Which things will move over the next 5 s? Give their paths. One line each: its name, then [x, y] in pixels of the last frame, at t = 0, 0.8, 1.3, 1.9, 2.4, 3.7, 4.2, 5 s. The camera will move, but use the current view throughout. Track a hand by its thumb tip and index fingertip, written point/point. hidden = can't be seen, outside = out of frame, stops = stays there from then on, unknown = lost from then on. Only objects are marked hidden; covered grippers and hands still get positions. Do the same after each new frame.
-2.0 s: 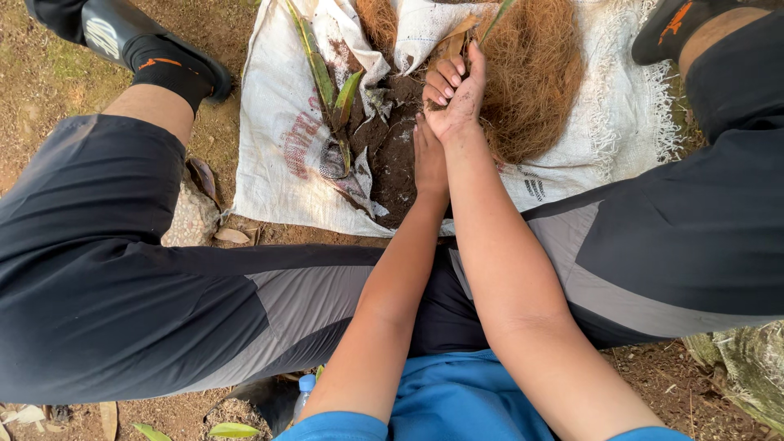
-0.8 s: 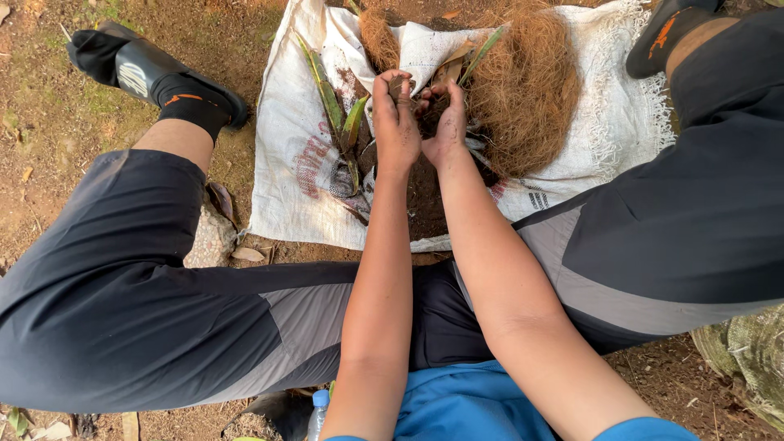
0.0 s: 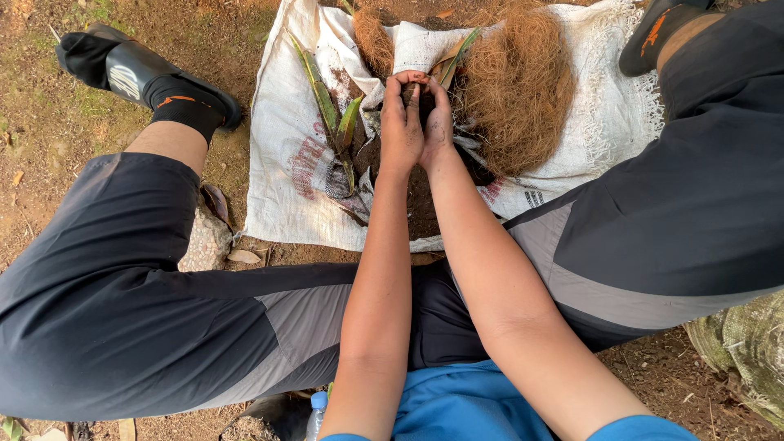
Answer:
left hand: [416, 89]/[416, 79] [427, 121]/[416, 86] [439, 143]/[431, 110] [434, 161]/[409, 115] [441, 159]/[412, 109] [445, 165]/[400, 140] [440, 160]/[416, 135] [459, 160]/[438, 130]
right hand: [436, 80]/[412, 81] [438, 72]/[418, 74] [450, 68]/[439, 92] [444, 62]/[434, 87] [442, 65]/[437, 97] [456, 77]/[454, 105] [453, 78]/[453, 106] [439, 83]/[444, 111]

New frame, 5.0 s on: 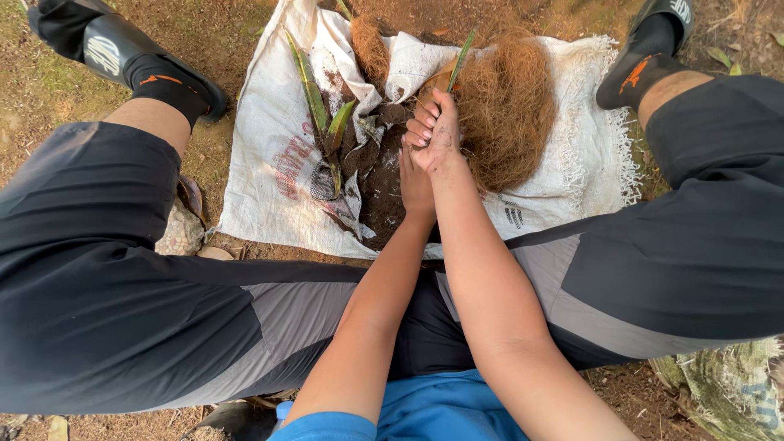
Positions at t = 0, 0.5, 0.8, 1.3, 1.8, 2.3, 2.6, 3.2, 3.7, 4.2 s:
left hand: [448, 166]/[429, 134] [443, 154]/[423, 128] [449, 163]/[428, 136] [416, 144]/[419, 139] [386, 91]/[394, 96] [422, 81]/[430, 81] [420, 81]/[430, 85] [430, 90]/[443, 67] [454, 103]/[447, 66] [460, 109]/[429, 73]
right hand: [437, 88]/[439, 115] [440, 92]/[443, 117] [439, 93]/[442, 118] [444, 90]/[445, 116] [449, 94]/[445, 112] [428, 94]/[410, 92] [428, 93]/[410, 91] [437, 81]/[414, 76] [442, 92]/[410, 75] [451, 95]/[416, 71]

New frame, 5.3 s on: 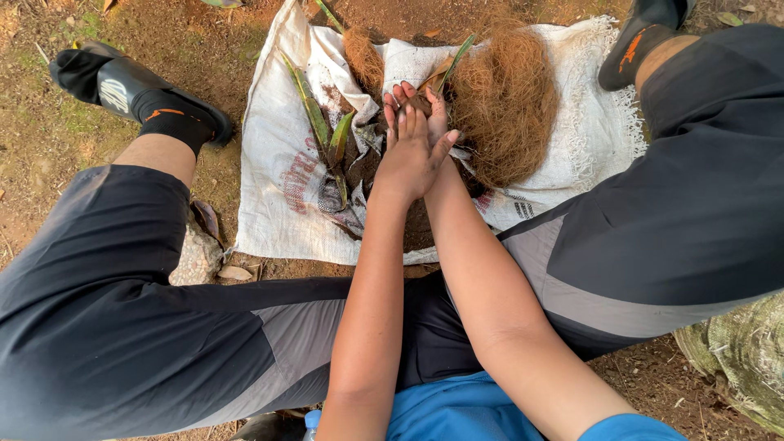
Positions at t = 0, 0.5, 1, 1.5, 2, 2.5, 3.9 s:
green-leaved seedling with soil root ball: [429, 96] [431, 95] [433, 102] [425, 103] [425, 101] [432, 99] [434, 113]
left hand: [451, 136]/[413, 110] [454, 139]/[416, 110] [453, 147]/[422, 112] [409, 118]/[388, 99] [397, 105]/[377, 102] [406, 170]/[393, 159] [420, 176]/[424, 155]
right hand: [428, 89]/[407, 90] [427, 91]/[416, 100] [428, 94]/[413, 105] [412, 95]/[404, 107] [432, 89]/[420, 123] [441, 89]/[430, 119] [444, 98]/[437, 123]

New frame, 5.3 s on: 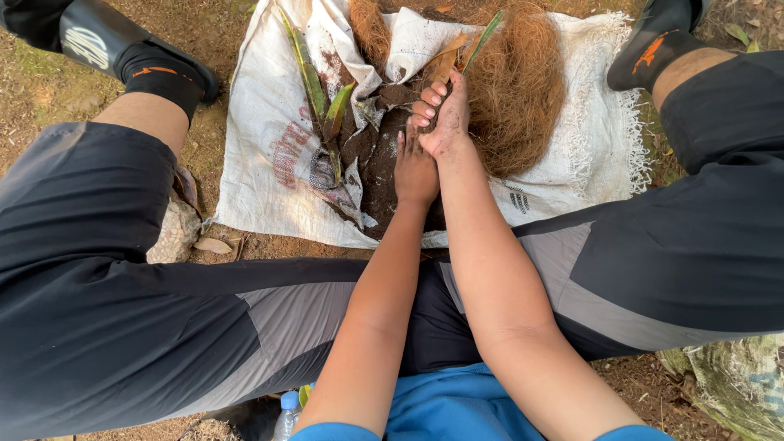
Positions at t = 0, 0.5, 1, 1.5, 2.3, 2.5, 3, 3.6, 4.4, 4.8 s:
green-leaved seedling with soil root ball: [446, 83] [446, 85] [447, 87] [445, 87] [445, 83] [444, 83] [444, 77] [431, 91] [429, 84] [431, 81]
left hand: [431, 149]/[422, 127] [416, 156]/[426, 149] [435, 212]/[415, 142] [428, 166]/[420, 137] [437, 161]/[428, 136] [421, 165]/[430, 151] [401, 141]/[411, 132] [383, 76]/[391, 76] [412, 70]/[425, 69] [399, 66]/[428, 57]
right hand: [456, 68]/[445, 94] [456, 71]/[446, 97] [456, 73]/[445, 97] [455, 74]/[444, 98] [452, 68]/[446, 98] [446, 69]/[440, 95] [449, 65]/[444, 98] [431, 81]/[424, 102] [427, 79]/[410, 84] [433, 82]/[407, 78]

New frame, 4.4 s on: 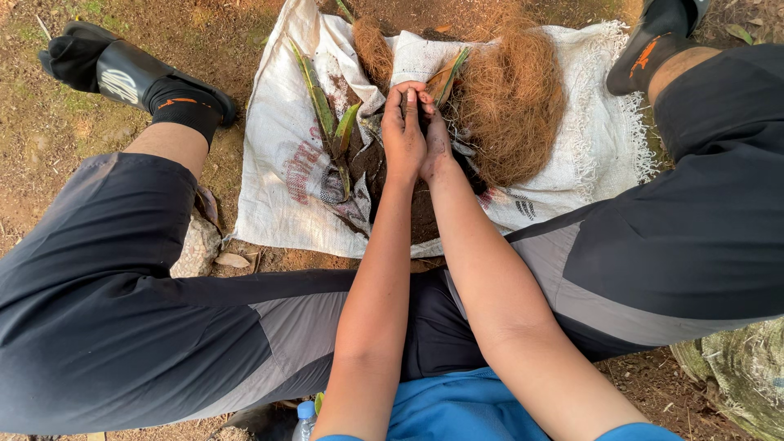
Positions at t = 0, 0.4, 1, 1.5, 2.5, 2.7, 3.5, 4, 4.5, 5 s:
green-leaved seedling with soil root ball: [431, 103] [433, 100] [437, 97] [435, 93] [434, 96] [434, 95] [438, 93] [444, 95] [442, 97] [453, 95]
left hand: [413, 91]/[425, 90] [400, 89]/[427, 79] [436, 119]/[427, 97] [464, 145]/[430, 107] [464, 141]/[425, 107] [462, 140]/[425, 107] [462, 144]/[426, 110] [460, 139]/[432, 98] [459, 138]/[424, 96] [425, 172]/[397, 138]
right hand: [431, 98]/[415, 103] [437, 100]/[411, 98] [428, 86]/[408, 97] [430, 89]/[413, 93] [439, 87]/[411, 94] [443, 86]/[412, 96] [434, 87]/[420, 101] [444, 98]/[428, 94] [439, 88]/[427, 77] [469, 83]/[449, 108]

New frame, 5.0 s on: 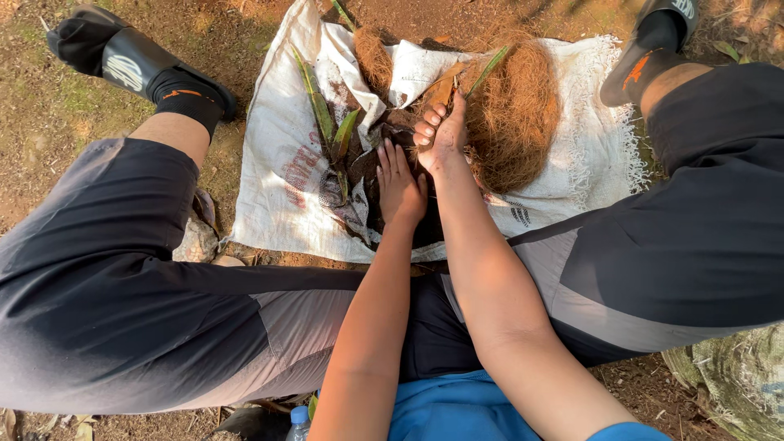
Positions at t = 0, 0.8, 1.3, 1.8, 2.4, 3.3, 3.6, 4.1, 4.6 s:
green-leaved seedling with soil root ball: [447, 100] [444, 102] [445, 100] [441, 101] [444, 102] [426, 122] [426, 113] stops
left hand: [420, 176]/[393, 142] [431, 177]/[416, 148] [420, 173]/[415, 148] [432, 169]/[427, 147] [392, 161]/[402, 150] [398, 96]/[413, 102] [404, 96]/[421, 98] [410, 96]/[425, 91] [414, 92]/[420, 79]
right hand: [462, 89]/[443, 113] [453, 93]/[440, 116] [454, 95]/[439, 117] [447, 94]/[434, 115] [450, 96]/[438, 118] [434, 115]/[407, 120] [423, 112]/[407, 116] [430, 112]/[406, 106] [430, 108]/[410, 107]

